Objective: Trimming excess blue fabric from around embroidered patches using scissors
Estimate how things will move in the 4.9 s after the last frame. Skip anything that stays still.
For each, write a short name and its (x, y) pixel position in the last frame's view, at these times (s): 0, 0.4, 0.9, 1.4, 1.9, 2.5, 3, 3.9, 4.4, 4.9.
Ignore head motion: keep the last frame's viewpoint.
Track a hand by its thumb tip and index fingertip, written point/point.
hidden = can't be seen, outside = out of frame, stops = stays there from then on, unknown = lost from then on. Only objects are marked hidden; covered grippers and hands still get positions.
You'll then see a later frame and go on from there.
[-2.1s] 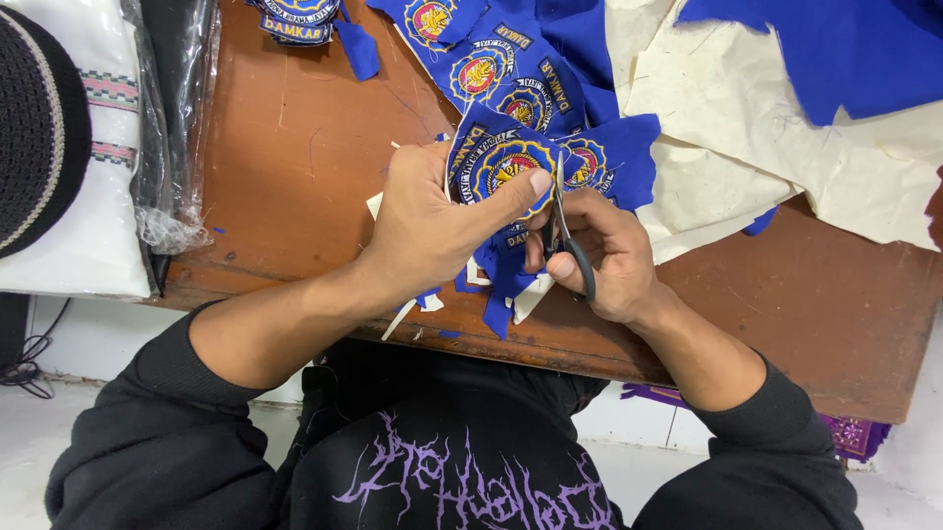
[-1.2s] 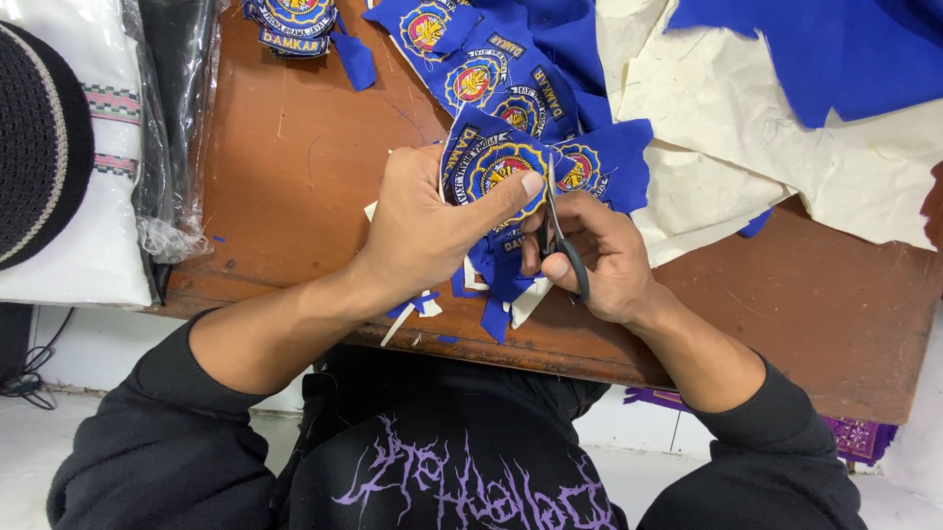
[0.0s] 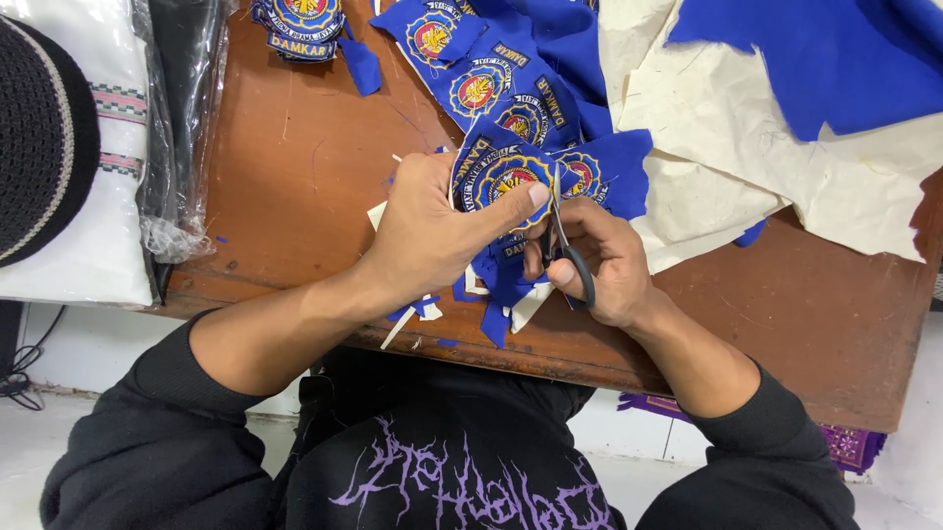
left hand: (542, 185)/(529, 227) (544, 198)/(529, 216) (551, 197)/(525, 229) (550, 196)/(518, 226) (545, 195)/(524, 224) (545, 193)/(516, 227) (544, 203)/(535, 226) stops
right hand: (552, 272)/(535, 233) (560, 273)/(534, 245) (565, 271)/(536, 240) (578, 268)/(537, 242) (562, 274)/(536, 240) (562, 271)/(537, 242) (569, 286)/(531, 230) (548, 283)/(543, 225) (562, 284)/(543, 241) (558, 282)/(538, 242)

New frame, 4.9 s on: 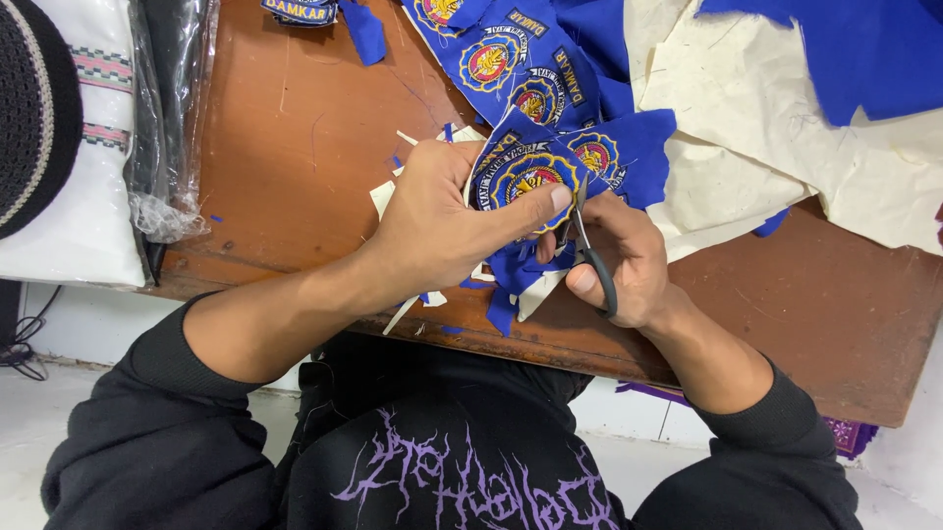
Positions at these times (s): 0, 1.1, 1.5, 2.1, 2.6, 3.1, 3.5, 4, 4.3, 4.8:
blue embroidered DAMKAR patch: (526, 175) (527, 179) (528, 178) (526, 176) (534, 173) (521, 182) (524, 185) (529, 196) stops
left hand: (565, 192)/(553, 208) (567, 194)/(539, 235) (569, 191)/(539, 238) (567, 189)/(539, 232) (568, 178)/(534, 222) (560, 170)/(540, 173) (563, 171)/(539, 202) (569, 196)/(543, 221) (566, 189)/(525, 232) (566, 191)/(516, 232)
right hand: (573, 275)/(551, 230) (574, 276)/(553, 232) (571, 274)/(556, 233) (569, 272)/(553, 231) (576, 270)/(559, 227) (562, 275)/(545, 238) (561, 272)/(548, 237) (579, 278)/(556, 209) (576, 281)/(552, 223) (575, 280)/(557, 215)

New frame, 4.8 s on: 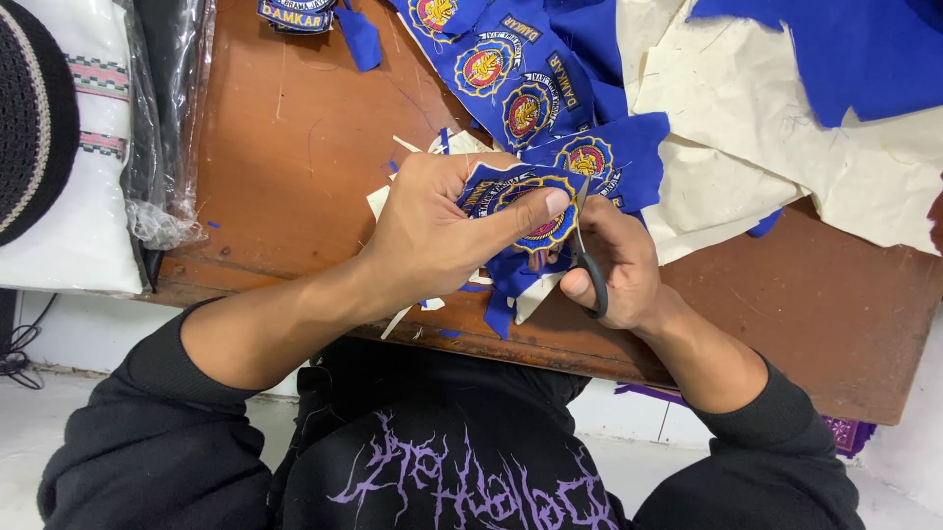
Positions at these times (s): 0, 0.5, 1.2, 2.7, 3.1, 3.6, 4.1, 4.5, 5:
left hand: (560, 192)/(512, 234) (560, 189)/(519, 233) (554, 189)/(514, 228) (547, 189)/(519, 216) (552, 192)/(519, 224) (553, 191)/(523, 225) (556, 196)/(518, 235) (560, 196)/(527, 237) (564, 201)/(543, 242)
right hand: (571, 280)/(552, 217) (564, 279)/(548, 233) (560, 279)/(549, 232) (560, 274)/(542, 232) stops

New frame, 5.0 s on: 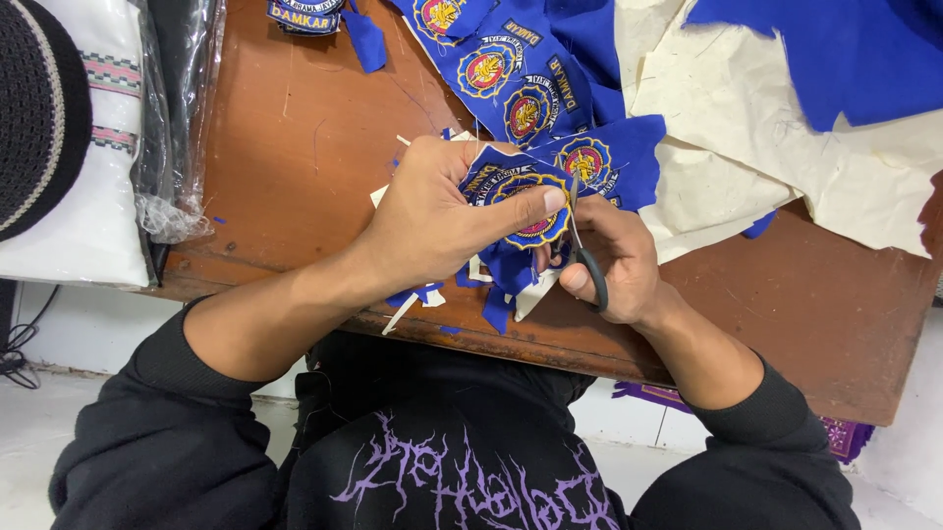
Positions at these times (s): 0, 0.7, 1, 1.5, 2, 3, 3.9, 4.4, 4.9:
blue embroidered DAMKAR patch: (517, 196) (516, 181) (513, 176) (513, 185) stops
left hand: (564, 196)/(543, 235) (560, 191)/(538, 210) (557, 186)/(540, 209) (553, 191)/(546, 210) (553, 193)/(546, 212) (552, 192)/(536, 228) (559, 199)/(546, 227) (559, 198)/(536, 233) (559, 193)/(535, 231)
right hand: (568, 276)/(541, 233) (568, 278)/(539, 236) (567, 276)/(547, 236) (566, 283)/(546, 236) (566, 285)/(540, 244) (562, 281)/(538, 211) (567, 289)/(539, 243) (564, 287)/(539, 236) (562, 277)/(538, 229)

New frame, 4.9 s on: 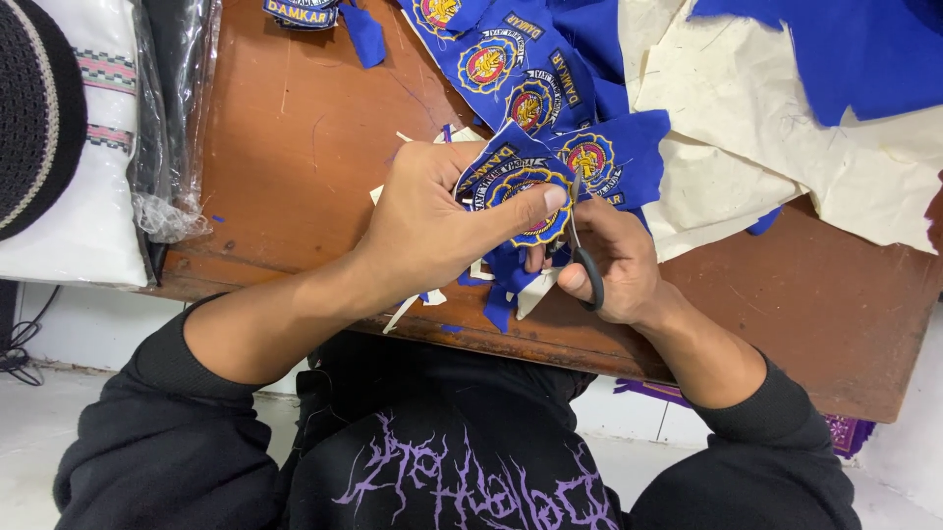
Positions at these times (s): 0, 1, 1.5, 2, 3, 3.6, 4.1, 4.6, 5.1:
black-handled scissors: (576, 244) (575, 245) (574, 242) (576, 237) (589, 210) (601, 213) (591, 221) stops
blue embroidered DAMKAR patch: (517, 188) (515, 197) (518, 196) (522, 190) (547, 148) (554, 166) (547, 173) stops
left hand: (562, 192)/(538, 231) (557, 194)/(541, 228) (559, 193)/(542, 227) (540, 160)/(516, 203) (589, 147)/(557, 170) (595, 165)/(578, 187) (588, 168)/(571, 201) (590, 169)/(551, 209) (588, 168)/(554, 216)
right hand: (565, 277)/(541, 228) (564, 276)/(538, 238) (563, 276)/(542, 227) (566, 274)/(535, 224) (573, 240)/(558, 197) (616, 248)/(563, 223) (583, 255)/(556, 217) stops

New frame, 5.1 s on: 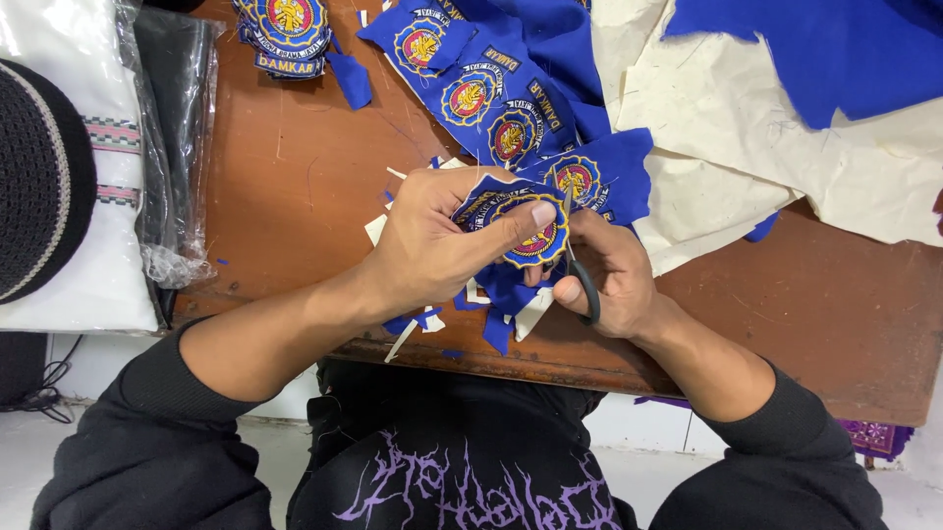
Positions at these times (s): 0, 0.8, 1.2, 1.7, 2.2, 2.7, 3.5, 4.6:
blue embroidered DAMKAR patch: (514, 219) (510, 219) (510, 229) (512, 231) (511, 232) (512, 230) (512, 231) (521, 188)
left hand: (550, 209)/(524, 254) (547, 211)/(526, 244) (544, 213)/(518, 239) (544, 215)/(515, 243) (544, 217)/(516, 242) (544, 213)/(495, 249) (547, 216)/(521, 259) (534, 195)/(525, 196)

